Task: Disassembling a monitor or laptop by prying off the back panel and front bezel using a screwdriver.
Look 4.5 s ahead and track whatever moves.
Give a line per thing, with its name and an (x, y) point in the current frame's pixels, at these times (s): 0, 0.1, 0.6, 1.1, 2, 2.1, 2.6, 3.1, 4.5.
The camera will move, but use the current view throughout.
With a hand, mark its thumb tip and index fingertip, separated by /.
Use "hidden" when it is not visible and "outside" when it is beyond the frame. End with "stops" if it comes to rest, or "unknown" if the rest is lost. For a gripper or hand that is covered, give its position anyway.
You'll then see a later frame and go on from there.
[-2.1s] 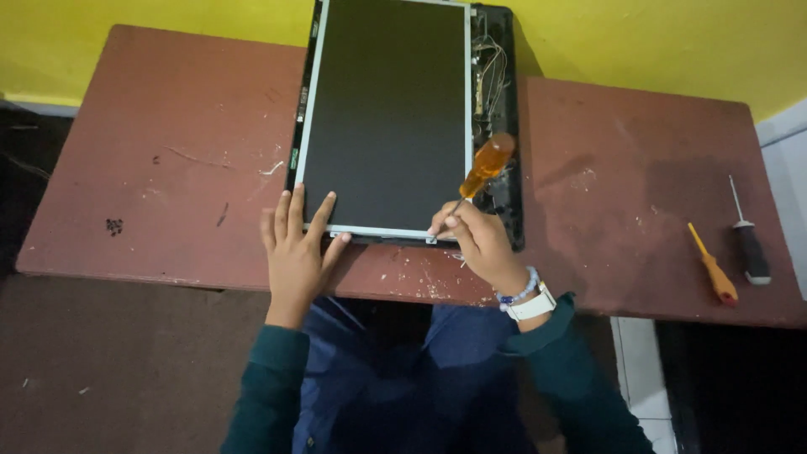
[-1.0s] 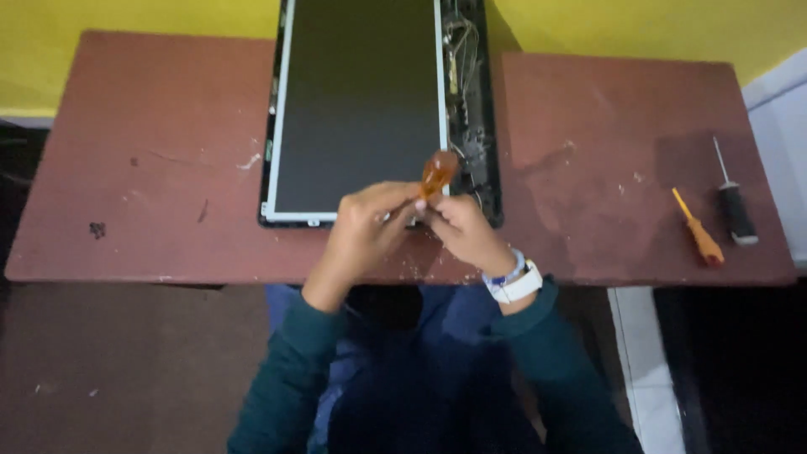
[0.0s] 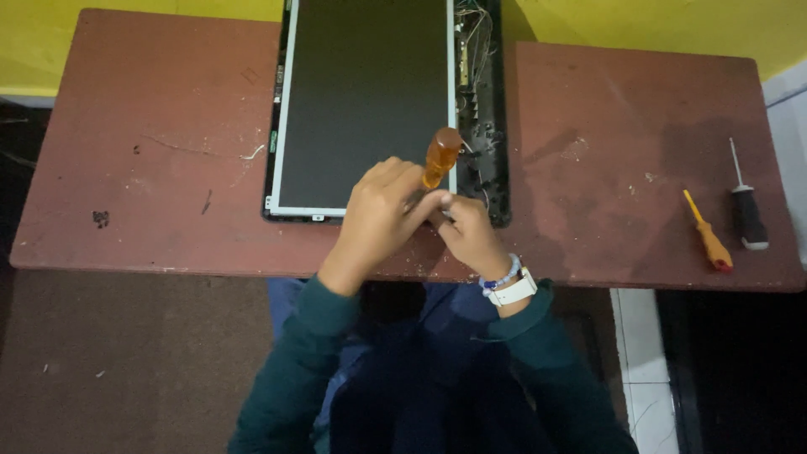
screwdriver with translucent amber handle: (438, 165) (441, 169) (440, 162) (442, 158) (452, 171) (454, 168) (476, 167) (475, 169) (545, 162)
left hand: (449, 197)/(428, 188) (445, 203)/(437, 160) (472, 190)/(436, 154) (443, 191)/(424, 190) (439, 203)/(434, 201) (440, 204)/(432, 205) (368, 221)/(367, 214) (390, 225)/(383, 217) (133, 170)/(129, 164)
right hand: (432, 205)/(421, 208) (425, 200)/(411, 203) (425, 206)/(429, 204) (420, 211)/(418, 202) (428, 211)/(429, 220) (431, 218)/(435, 225) (417, 206)/(411, 208) (409, 204)/(401, 205) (462, 200)/(460, 200)

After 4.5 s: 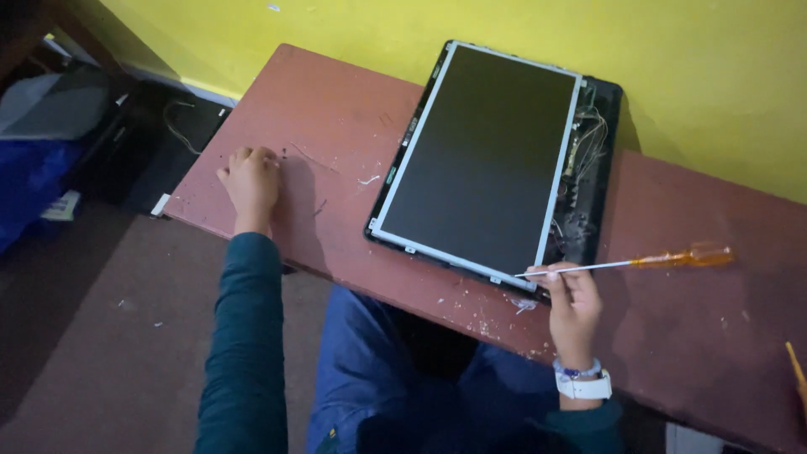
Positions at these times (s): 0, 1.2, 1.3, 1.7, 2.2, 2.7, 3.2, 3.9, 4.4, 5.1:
screwdriver with translucent amber handle: (649, 261) (465, 167) (468, 167) (469, 176) (463, 164) (442, 174) (428, 191) (416, 182) (418, 186) (441, 187)
left hand: (275, 165)/(273, 160) (361, 207)/(364, 209) (357, 206)/(363, 206) (362, 187)/(371, 183) (478, 165)/(499, 109) (479, 161)/(452, 174) (418, 214)/(428, 180) (419, 217)/(420, 209) (429, 220)/(416, 218) (435, 221)/(424, 217)
right hand: (554, 272)/(551, 272) (418, 228)/(414, 227) (419, 227)/(414, 228) (421, 228)/(415, 227) (426, 236)/(423, 234) (420, 241)/(429, 249) (409, 236)/(399, 234) (407, 236)/(402, 230) (407, 240)/(409, 227) (416, 235)/(419, 222)

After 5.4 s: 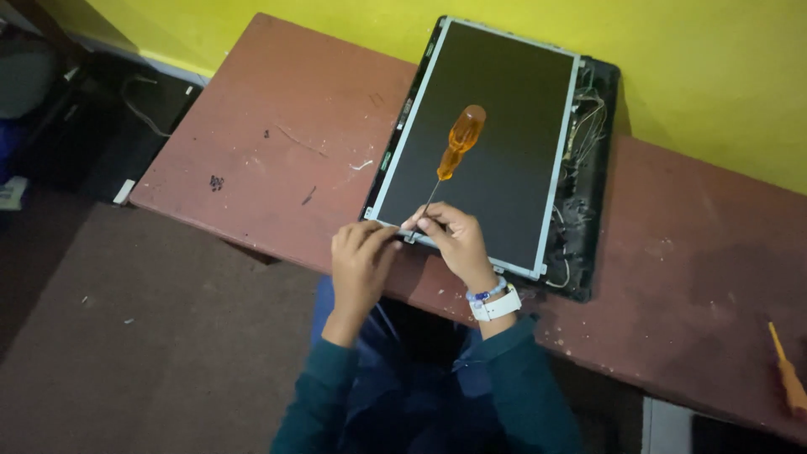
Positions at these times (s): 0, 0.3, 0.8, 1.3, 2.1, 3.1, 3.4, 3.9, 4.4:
screwdriver with translucent amber handle: (451, 159) (459, 157) (521, 152) (509, 149) (482, 128) (474, 202) (465, 205) (468, 213) (459, 213)
left hand: (396, 239)/(394, 229) (414, 243)/(410, 238) (391, 218)/(388, 221) (260, 134)/(256, 135) (273, 168)/(269, 158) (387, 241)/(394, 240) (389, 242)/(397, 242) (389, 243)/(395, 242) (405, 240)/(412, 231)
right hand: (412, 222)/(409, 223) (418, 217)/(410, 220) (448, 204)/(438, 208) (442, 202)/(433, 206) (452, 209)/(442, 213) (433, 254)/(424, 263) (428, 258)/(419, 268) stops

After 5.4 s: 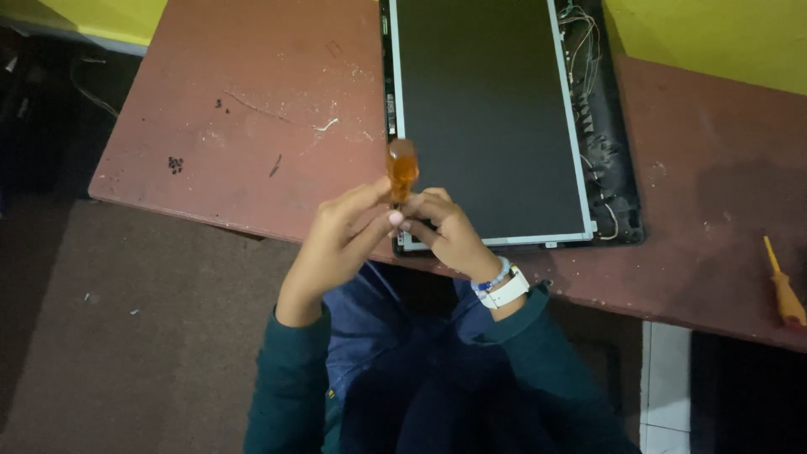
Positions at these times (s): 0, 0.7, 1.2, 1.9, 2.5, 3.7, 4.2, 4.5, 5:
screwdriver with translucent amber handle: (401, 180) (408, 179) (430, 176) (407, 182) (422, 161) (527, 145) (519, 140) (525, 132) (484, 46)
left hand: (404, 215)/(407, 180) (415, 217)/(410, 205) (433, 213)/(412, 208) (427, 218)/(410, 207) (364, 203)/(372, 202) (230, 114)/(225, 112) (225, 113)/(216, 114) (224, 115)/(217, 115) (254, 140)/(248, 140)
right hand: (397, 222)/(394, 220) (400, 228)/(401, 223) (404, 228)/(410, 222) (397, 227)/(404, 223) (395, 223)/(396, 222) (425, 193)/(423, 191) (421, 194)/(418, 190) (426, 181)/(425, 178) (406, 86)/(398, 89)

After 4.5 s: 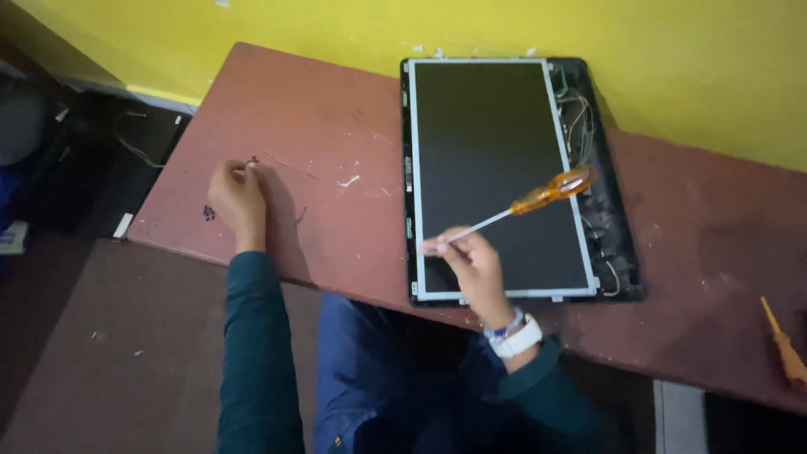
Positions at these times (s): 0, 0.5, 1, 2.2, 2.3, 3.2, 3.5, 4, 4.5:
screwdriver with translucent amber handle: (530, 202) (491, 127) (492, 135) (397, 134) (401, 130) (393, 130) (364, 141) (367, 123) (361, 129)
laptop screen panel in black lid: (511, 175) (511, 175) (518, 209) (546, 267) stops
left hand: (255, 173)/(249, 174) (281, 197)/(276, 197) (284, 195)/(278, 198) (367, 210)/(366, 199) (369, 211)/(367, 202) (413, 127)/(383, 108) (380, 164)/(381, 165) (381, 165)/(376, 161) (386, 167)/(379, 166)
right hand: (440, 241)/(439, 238) (423, 157)/(416, 160) (443, 216)/(439, 211) (373, 185)/(374, 189) (376, 185)/(375, 189) (393, 197)/(405, 205) (372, 191)/(367, 189) (373, 184)/(366, 179) (373, 188)/(368, 181)

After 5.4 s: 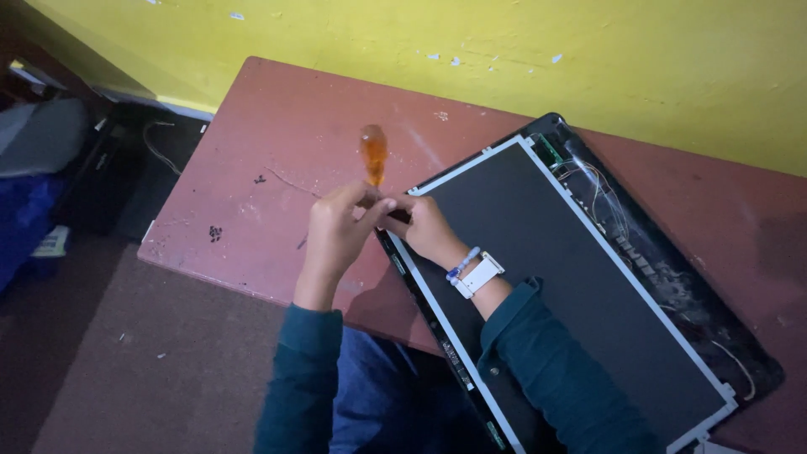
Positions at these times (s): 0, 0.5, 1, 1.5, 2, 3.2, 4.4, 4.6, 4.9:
screwdriver with translucent amber handle: (375, 165) (389, 140) (465, 114) (495, 123) (512, 156) (390, 246) (328, 303) (336, 268) (351, 237)
laptop screen panel in black lid: (566, 300) (566, 300) (566, 300) (566, 300) (566, 300) (543, 334) (545, 359) stops
left hand: (390, 201)/(382, 198) (378, 233)/(376, 224) (351, 210)/(347, 205) (255, 178)/(252, 177) (242, 187)/(244, 183) (382, 344)/(346, 339) (284, 354)/(290, 297) (359, 295)/(354, 271) (383, 263)/(336, 255)
right hand: (367, 215)/(369, 212) (373, 210)/(376, 209) (397, 186)/(394, 189) (416, 175)/(410, 176) (422, 174)/(416, 172) (362, 298)/(364, 298) (362, 305)/(359, 313) (361, 300)/(353, 299) (363, 291)/(371, 295)

